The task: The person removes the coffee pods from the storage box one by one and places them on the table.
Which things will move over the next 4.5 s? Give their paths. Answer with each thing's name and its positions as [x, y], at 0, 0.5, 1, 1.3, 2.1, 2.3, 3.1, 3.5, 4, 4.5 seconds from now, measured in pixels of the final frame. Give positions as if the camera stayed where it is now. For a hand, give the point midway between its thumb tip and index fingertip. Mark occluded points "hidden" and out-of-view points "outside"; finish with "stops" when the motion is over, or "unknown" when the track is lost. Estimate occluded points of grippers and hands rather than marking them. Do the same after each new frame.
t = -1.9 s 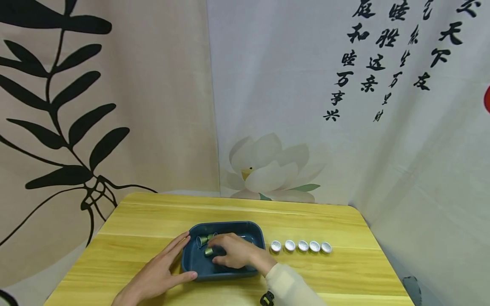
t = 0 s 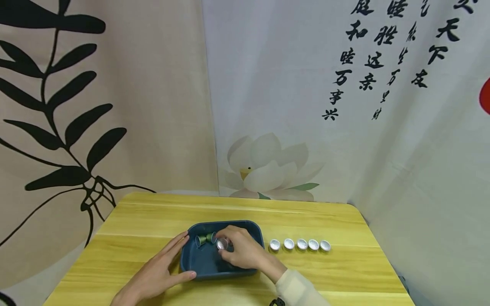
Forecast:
green coffee pod with white lid: [221, 245] [229, 243] [241, 241] [255, 244] [281, 250] [283, 254] [282, 261] stops
right hand: [213, 244] [221, 244] [232, 243] [246, 245] [271, 250] [274, 253] [273, 261] stops

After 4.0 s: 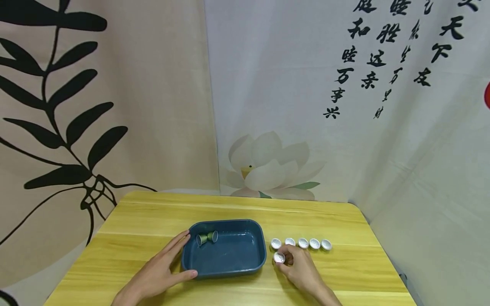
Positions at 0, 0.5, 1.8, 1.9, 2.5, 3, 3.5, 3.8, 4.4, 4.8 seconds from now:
right hand: [270, 260] [270, 260] [277, 256] [277, 255] [264, 242] [246, 237] [226, 237] [220, 236] [210, 237] [205, 239]

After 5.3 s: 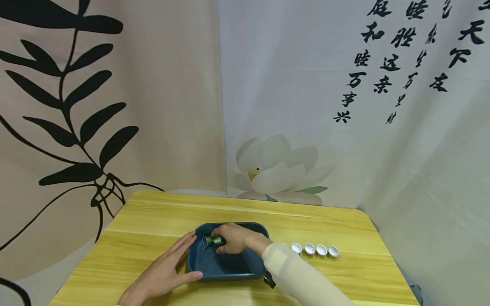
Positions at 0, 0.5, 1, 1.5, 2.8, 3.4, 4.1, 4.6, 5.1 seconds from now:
green coffee pod with white lid: [218, 240] [218, 244] [219, 245] [226, 239] [257, 244] [283, 248] [302, 258] [304, 262] [301, 264]
right hand: [209, 243] [213, 246] [214, 246] [217, 241] [249, 245] [274, 248] [292, 257] [295, 261] [293, 264]

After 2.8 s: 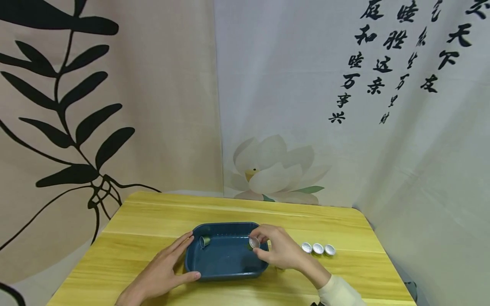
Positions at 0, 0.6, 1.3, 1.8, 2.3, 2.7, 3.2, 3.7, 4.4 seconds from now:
green coffee pod with white lid: [254, 243] [280, 247] [299, 256] [301, 260] stops
right hand: [246, 245] [271, 247] [289, 256] [292, 260] [290, 263] [289, 261] [289, 261] [291, 264] [289, 250]

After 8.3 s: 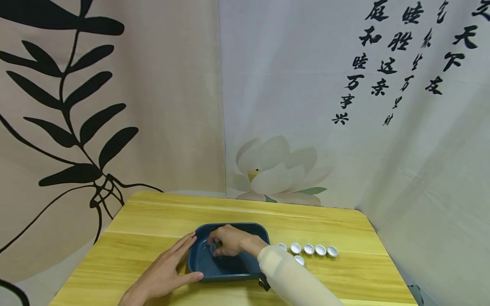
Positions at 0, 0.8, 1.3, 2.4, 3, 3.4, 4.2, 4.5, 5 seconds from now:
green coffee pod with white lid: [214, 248] [230, 237] [243, 238] [288, 241] [310, 242] [318, 250] [318, 261] [316, 263] [315, 265]
right hand: [206, 250] [222, 236] [235, 238] [280, 242] [302, 242] [310, 249] [310, 262] [308, 264] [306, 265]

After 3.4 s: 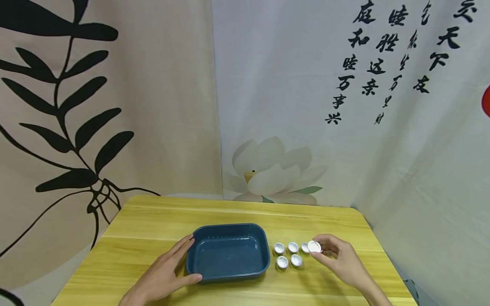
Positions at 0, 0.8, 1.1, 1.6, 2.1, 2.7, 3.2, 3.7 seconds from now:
green coffee pod with white lid: [315, 247] [315, 259] [313, 261] stops
right hand: [306, 247] [307, 260] [306, 262] [304, 263] [302, 261] [303, 262] [309, 258] unknown

